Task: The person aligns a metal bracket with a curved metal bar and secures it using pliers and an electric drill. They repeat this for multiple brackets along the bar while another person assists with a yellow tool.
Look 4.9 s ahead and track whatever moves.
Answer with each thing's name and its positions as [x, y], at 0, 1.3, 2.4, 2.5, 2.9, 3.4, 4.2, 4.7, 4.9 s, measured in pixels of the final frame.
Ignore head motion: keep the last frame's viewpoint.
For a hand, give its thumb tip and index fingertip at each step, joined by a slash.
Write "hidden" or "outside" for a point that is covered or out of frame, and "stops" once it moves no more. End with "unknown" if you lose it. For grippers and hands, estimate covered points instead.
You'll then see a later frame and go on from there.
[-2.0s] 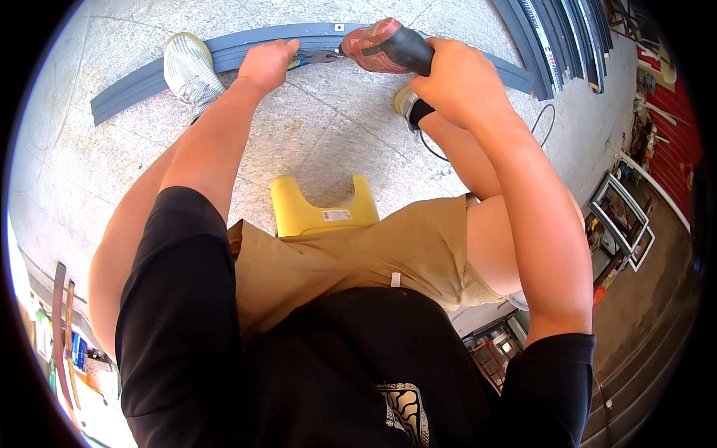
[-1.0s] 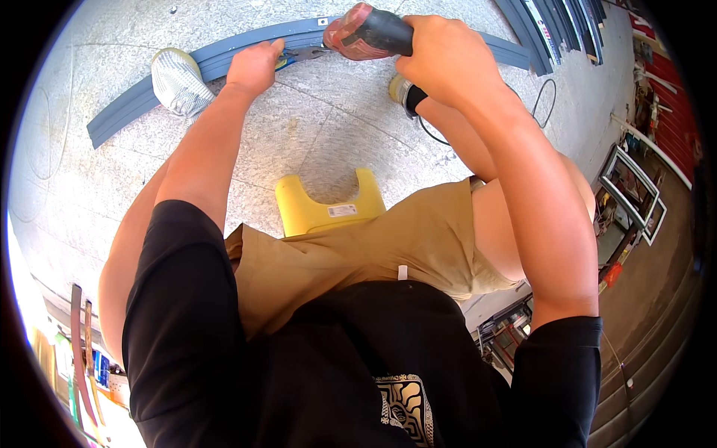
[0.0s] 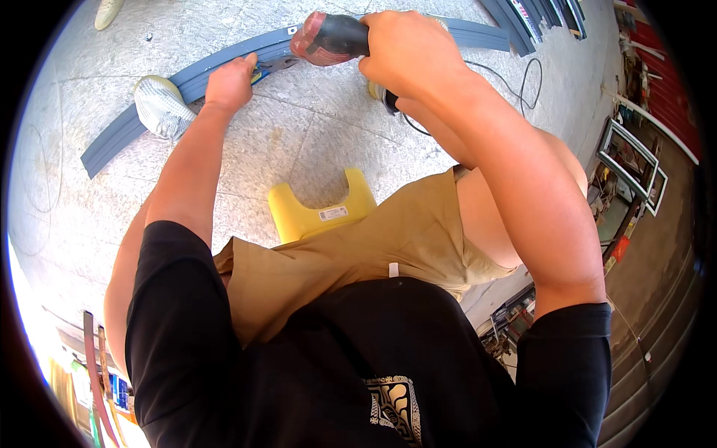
red and black electric drill: [327, 39] [328, 39] [332, 47] [330, 47] [332, 46] [332, 48] [331, 48] [392, 29] [481, 37]
right hand: [386, 58]/[380, 50] [384, 55]/[375, 43] [385, 64]/[377, 46] [383, 63]/[376, 45] [385, 61]/[377, 44] [383, 61]/[374, 43] [377, 60]/[368, 39] [450, 60]/[434, 16] [538, 88]/[536, 35]

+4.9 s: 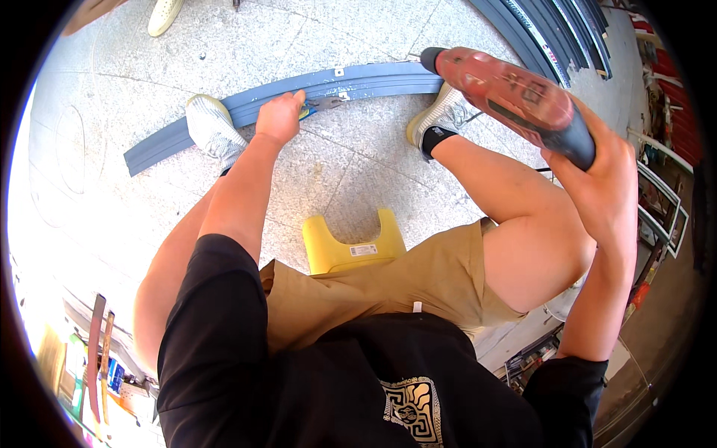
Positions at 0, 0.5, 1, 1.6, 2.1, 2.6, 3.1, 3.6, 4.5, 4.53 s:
red and black electric drill: [510, 99] [522, 118] [517, 137] [516, 143] [515, 151] [509, 148] [505, 150] [516, 150] [514, 157] [513, 158]
blue and yellow handled pliers: [313, 108] [311, 111] [308, 108] [306, 108] [304, 109] [291, 117] [303, 113] [289, 120] [241, 144] [240, 145]
left hand: [291, 111]/[296, 102] [289, 116]/[294, 104] [287, 115]/[292, 103] [286, 116]/[290, 104] [285, 113]/[290, 104] [283, 116]/[287, 102] [288, 119]/[288, 110] [296, 113]/[293, 99] [239, 141]/[232, 132] [238, 144]/[230, 137]
right hand: [557, 146]/[558, 95] [557, 162]/[559, 117] [548, 175]/[549, 131] [551, 188]/[550, 133] [543, 189]/[546, 142] [539, 188]/[544, 141] [538, 196]/[542, 142] [533, 178]/[541, 151] [534, 183]/[535, 163] [533, 184]/[535, 164]

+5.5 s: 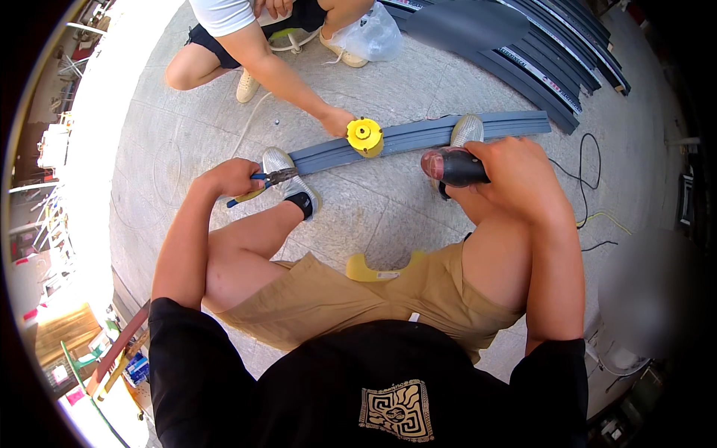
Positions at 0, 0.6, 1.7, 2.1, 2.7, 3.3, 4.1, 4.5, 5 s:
red and black electric drill: [451, 167] [440, 177] [444, 186] [441, 184] [446, 184] [443, 180] [442, 188] stops
blue and yellow handled pliers: [267, 180] [269, 181] [297, 188] [314, 175] [356, 181] [361, 175] [358, 170] stops
left hand: [261, 182]/[251, 182] [266, 182]/[258, 184] [294, 191]/[285, 184] [309, 180]/[304, 171] [358, 178]/[349, 184] [361, 171]/[357, 181] [353, 188]/[350, 165] [345, 181]/[346, 159] [341, 177]/[343, 162]
right hand: [474, 183]/[475, 162] [469, 190]/[462, 162] [472, 194]/[464, 172] [470, 192]/[462, 170] [479, 198]/[457, 161] [466, 195]/[464, 164] [471, 202]/[468, 174] [480, 190]/[470, 169] [483, 193]/[471, 170]

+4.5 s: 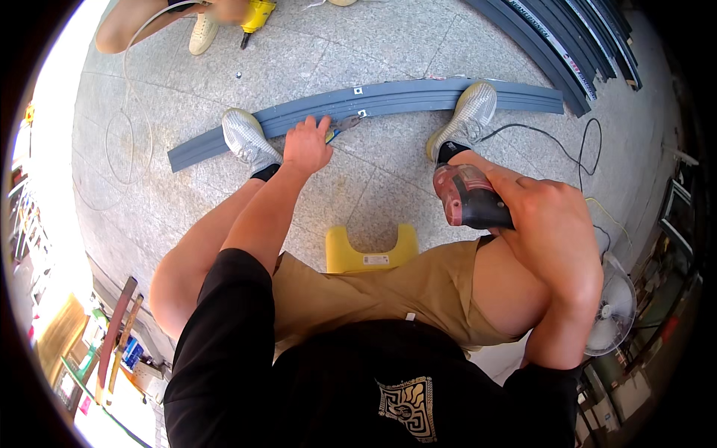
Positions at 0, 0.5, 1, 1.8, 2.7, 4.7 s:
blue and yellow handled pliers: [337, 129] [337, 129] [334, 128] [332, 121] [333, 125] [343, 165]
left hand: [323, 145]/[325, 117] [318, 138]/[322, 121] [312, 132]/[316, 124] [310, 118]/[315, 114] [311, 126]/[314, 120] [335, 188]/[333, 179]

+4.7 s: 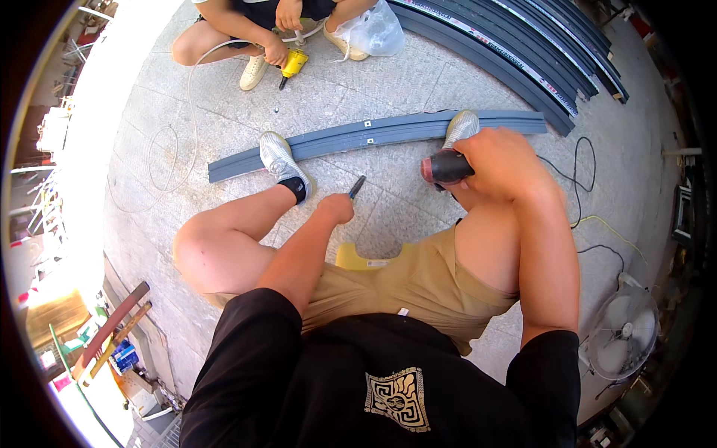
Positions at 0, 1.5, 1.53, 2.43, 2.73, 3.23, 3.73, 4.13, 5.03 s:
red and black electric drill: [445, 168] [502, 272] [501, 272] hidden hidden hidden hidden hidden hidden
left hand: [348, 207]/[347, 203] [271, 120]/[277, 108] [268, 120]/[274, 108] [272, 117]/[278, 111] [260, 125]/[267, 119] [262, 123]/[270, 117] [260, 126]/[266, 120] stops
right hand: [469, 178]/[464, 158] [502, 288]/[493, 278] [500, 288]/[492, 278] [502, 256]/[489, 250] [498, 235]/[485, 229] [493, 223]/[482, 216] [492, 219]/[483, 212] [491, 218]/[484, 210] [481, 217]/[478, 209]

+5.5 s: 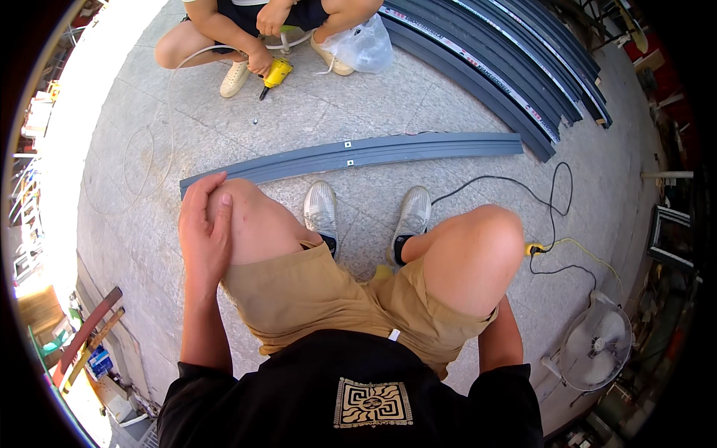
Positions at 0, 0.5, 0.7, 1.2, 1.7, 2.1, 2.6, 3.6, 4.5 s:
curved gray metal bar with brackets: [350, 153] [347, 155] [352, 158] [352, 161] [312, 116] [166, 202] [174, 345] [236, 346] [248, 341]
left hand: [224, 193]/[223, 175] [203, 207]/[205, 201] [201, 207]/[203, 201] [229, 209]/[227, 199] [217, 196]/[197, 172] [195, 212]/[139, 177] [197, 346]/[157, 339] [252, 343]/[249, 358] [266, 343]/[259, 354]
right hand: [448, 235]/[455, 221] [405, 169]/[397, 131] [398, 171]/[389, 135] [417, 170]/[408, 138] [415, 124]/[402, 72] [303, 143]/[235, 82] [162, 323]/[123, 321] [427, 139]/[422, 119] [460, 145]/[454, 126]

